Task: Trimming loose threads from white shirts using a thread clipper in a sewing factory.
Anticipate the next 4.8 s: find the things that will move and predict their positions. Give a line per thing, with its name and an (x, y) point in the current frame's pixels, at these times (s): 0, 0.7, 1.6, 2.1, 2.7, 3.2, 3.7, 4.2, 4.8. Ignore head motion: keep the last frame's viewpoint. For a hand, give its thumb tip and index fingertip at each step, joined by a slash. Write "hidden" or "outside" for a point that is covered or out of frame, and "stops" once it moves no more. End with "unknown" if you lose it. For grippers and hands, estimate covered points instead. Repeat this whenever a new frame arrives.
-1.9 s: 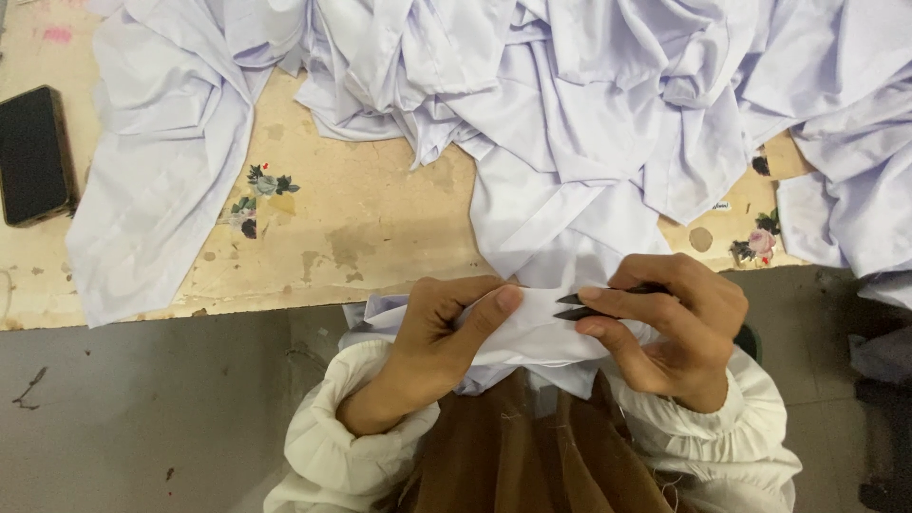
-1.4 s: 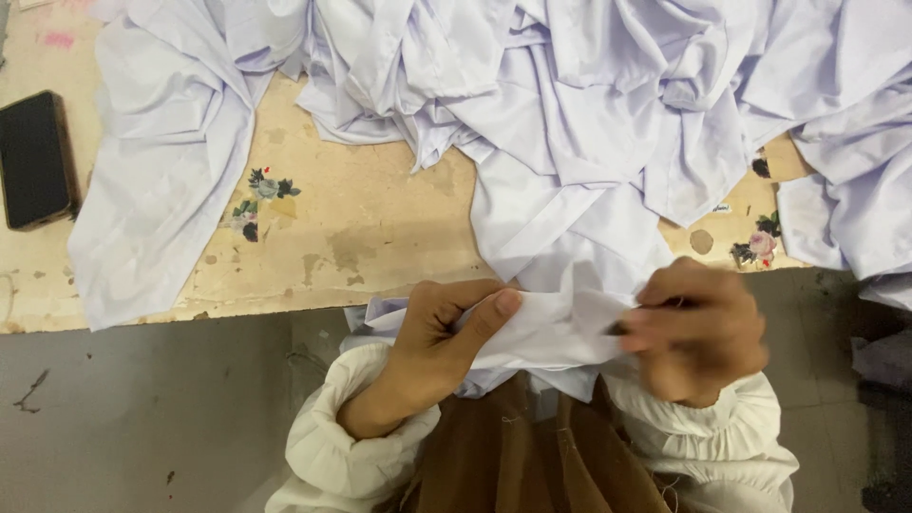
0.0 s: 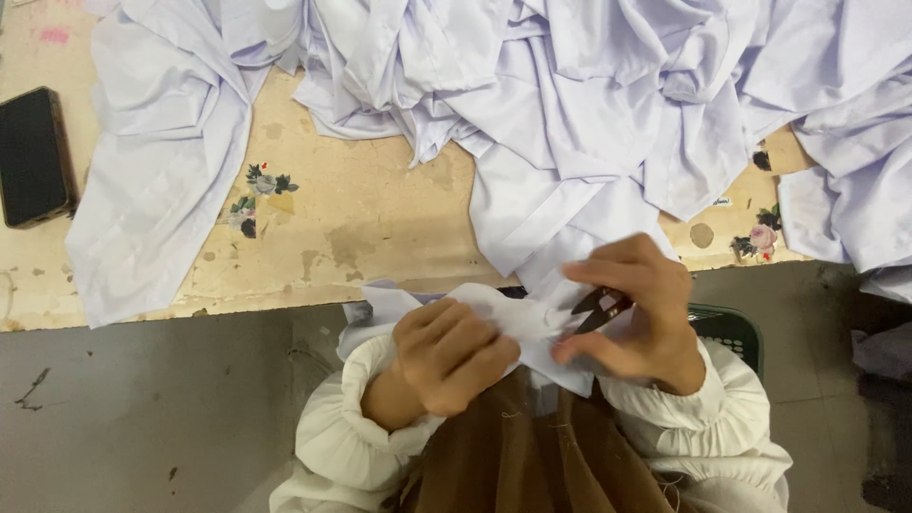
black thread clipper: (601, 306) (638, 256) (619, 327) (649, 337) (618, 306) (585, 323) (715, 266) (697, 256) (719, 259)
white buttoned shirt: (542, 278) (544, 275) (545, 274) (544, 278) (536, 276) (545, 276) (543, 284) (551, 284) (499, 285)
left hand: (499, 320)/(505, 334) (507, 297)/(510, 314) (521, 335)/(500, 374) (527, 319)/(513, 314) (472, 332)/(482, 363) (491, 340)/(483, 376) (499, 307)/(489, 300) (495, 325)/(483, 319) (151, 224)/(133, 128)
right hand: (584, 336)/(585, 288) (609, 264)/(637, 217) (606, 357)/(626, 303) (612, 314)/(612, 290) (597, 320)/(620, 282) (570, 336)/(566, 324) (668, 252)/(658, 285) (654, 234)/(648, 237) unknown

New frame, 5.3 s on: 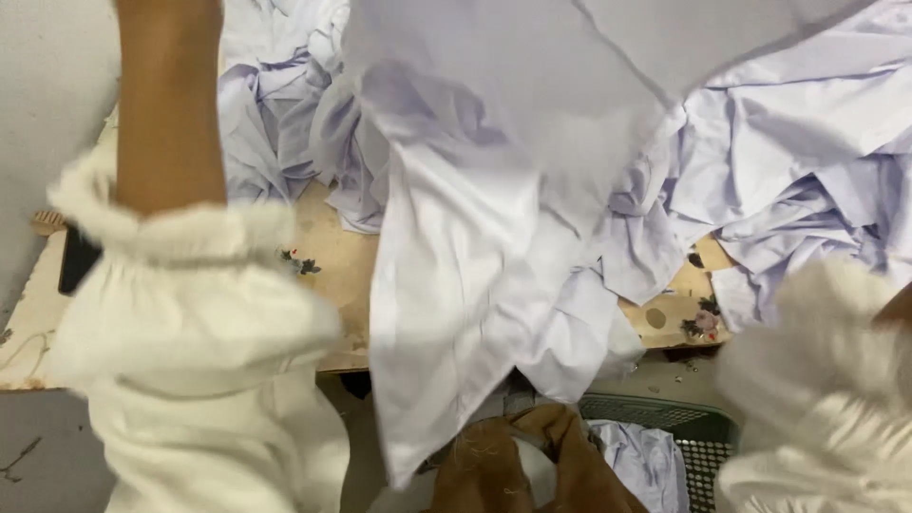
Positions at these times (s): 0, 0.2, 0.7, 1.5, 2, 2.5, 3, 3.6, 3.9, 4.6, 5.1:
black thread clipper: (670, 326) (675, 327) (616, 370) (581, 326) (562, 300) (564, 302) (526, 214) (743, 253) (715, 332) (632, 359) (643, 399)
white buttoned shirt: (520, 164) (499, 194) (501, 250) (464, 247) (476, 229) (469, 209) (482, 198) (471, 224) (477, 233) (471, 265) (470, 262)
left hand: (174, 80)/(209, 19) (220, 163)/(236, 114) (323, 236)/(310, 212) (437, 246)/(427, 222) (387, 202)/(370, 168) (359, 198)/(368, 191) (401, 172)/(420, 157) (317, 162)/(263, 141) (417, 247)/(358, 214) (540, 327)/(528, 317) (561, 430)/(556, 407)
right hand: (804, 208)/(825, 209) (662, 286)/(671, 281) (622, 335)/(591, 333) (564, 331)/(557, 314) (568, 293)/(544, 264) (567, 298)/(545, 263) (500, 214)/(505, 187) (702, 230)/(713, 211) (682, 303)/(678, 292) (592, 337)/(598, 323) (588, 388)/(592, 370)

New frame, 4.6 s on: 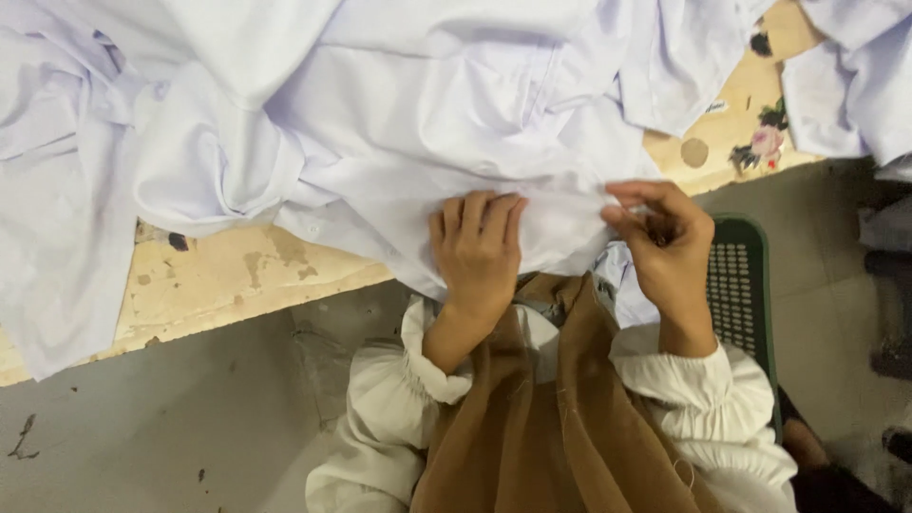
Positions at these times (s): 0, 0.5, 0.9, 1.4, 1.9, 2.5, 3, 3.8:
black thread clipper: (660, 227) (673, 278) (659, 328) (654, 331) (613, 317) (585, 306) (565, 297) (501, 330)
white buttoned shirt: (413, 135) (411, 130) (397, 146) (388, 159) (394, 166) (389, 156) (355, 163) (327, 168)
left hand: (529, 204)/(511, 193) (568, 343)/(560, 304) (542, 317)/(505, 260) (523, 315)/(511, 305) (528, 324)/(515, 305) (494, 313)/(498, 320) (479, 331)/(479, 326) (457, 349)/(455, 337)
right hand: (602, 203)/(611, 182) (599, 272)/(603, 246) (587, 320)/(599, 296) (613, 356)/(613, 293) (579, 331)/(579, 309) (547, 291)/(529, 300) (518, 290)/(517, 286) (492, 343)/(495, 314)

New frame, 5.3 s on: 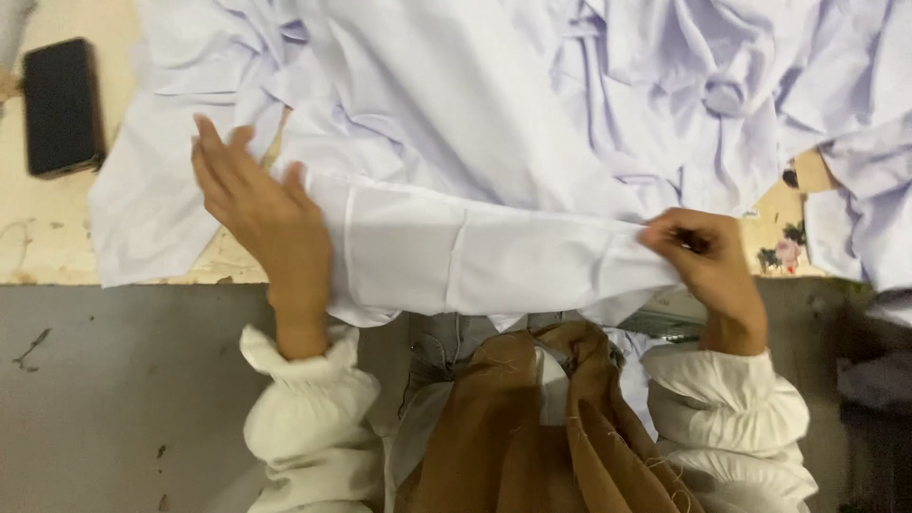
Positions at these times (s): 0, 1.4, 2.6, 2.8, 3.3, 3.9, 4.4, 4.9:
black thread clipper: (690, 239) (695, 277) (841, 381) (767, 352) (698, 264) (785, 228) outside (726, 234)
white buttoned shirt: (463, 185) (494, 170) (491, 170) (495, 172) (493, 193) (480, 209) (532, 237) (505, 234)
left hand: (293, 161)/(254, 137) (604, 241)/(610, 264) (585, 272)/(574, 226) (596, 277)/(580, 220) (394, 247)/(364, 237) (250, 269)/(173, 263) (365, 184)/(367, 173) (573, 213)/(558, 195)
right hand: (653, 247)/(652, 253) (635, 298)/(641, 278) (777, 391)/(779, 396) (729, 371)/(691, 362) (631, 277)/(638, 263) (768, 211)/(765, 185) (871, 278)/(866, 279) (729, 233)/(719, 204)

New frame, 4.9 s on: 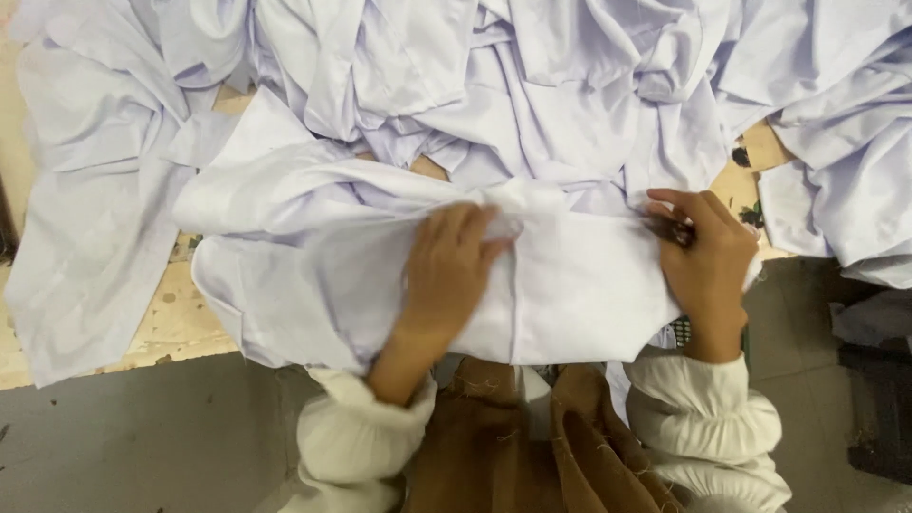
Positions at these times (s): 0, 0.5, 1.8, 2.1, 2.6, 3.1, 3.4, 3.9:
black thread clipper: (673, 229) (684, 218) (805, 272) (808, 307) (760, 343) (719, 295) (767, 340) (729, 324)
white buttoned shirt: (442, 264) (448, 254) (454, 265) (453, 273) (475, 284) (449, 283) (452, 276) (460, 284)
left hand: (505, 236)/(489, 216) (438, 195)/(442, 207) (621, 247)/(605, 211) (656, 267)/(661, 263) (704, 328)/(698, 339) (644, 287)/(641, 297) (640, 275)/(644, 287) (651, 309)/(661, 318)
right hand: (676, 228)/(660, 199) (678, 216)/(667, 192) (754, 238)/(760, 239) (765, 258)/(765, 248) (731, 317)/(691, 327) (693, 270)/(679, 283) (728, 330)/(696, 320) (703, 330)/(725, 308)

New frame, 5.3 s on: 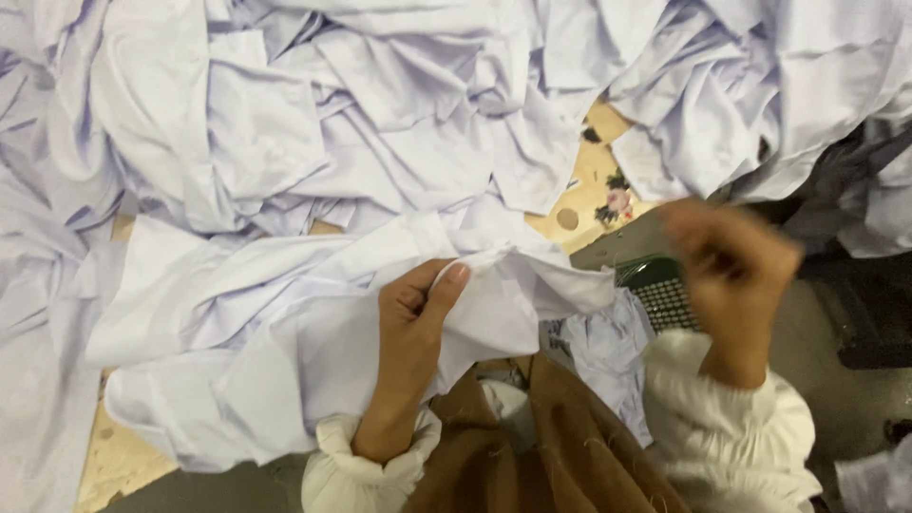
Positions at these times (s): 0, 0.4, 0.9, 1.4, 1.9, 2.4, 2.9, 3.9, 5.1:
black thread clipper: (720, 264) (606, 266) (575, 284) (581, 322) (561, 323) (617, 282) (633, 315) (537, 304) (627, 254)
white buttoned shirt: (342, 328) (340, 323) (330, 334) (335, 336) (327, 340) (327, 327) stops
left hand: (464, 267)/(460, 301) (387, 254)/(376, 299) (496, 303)/(481, 277) (504, 310)/(509, 307) (454, 310)/(469, 324) (473, 318)/(456, 328) (474, 319)/(441, 338) (505, 328)/(462, 340) (474, 302)/(484, 297)
right hand: (674, 221)/(672, 205) (570, 276)/(567, 269) (528, 292)/(525, 298) (524, 314)/(529, 297) (499, 310)/(506, 307) (641, 236)/(638, 285) (583, 310)/(574, 314) (523, 306)/(526, 303) (573, 227)/(574, 223)

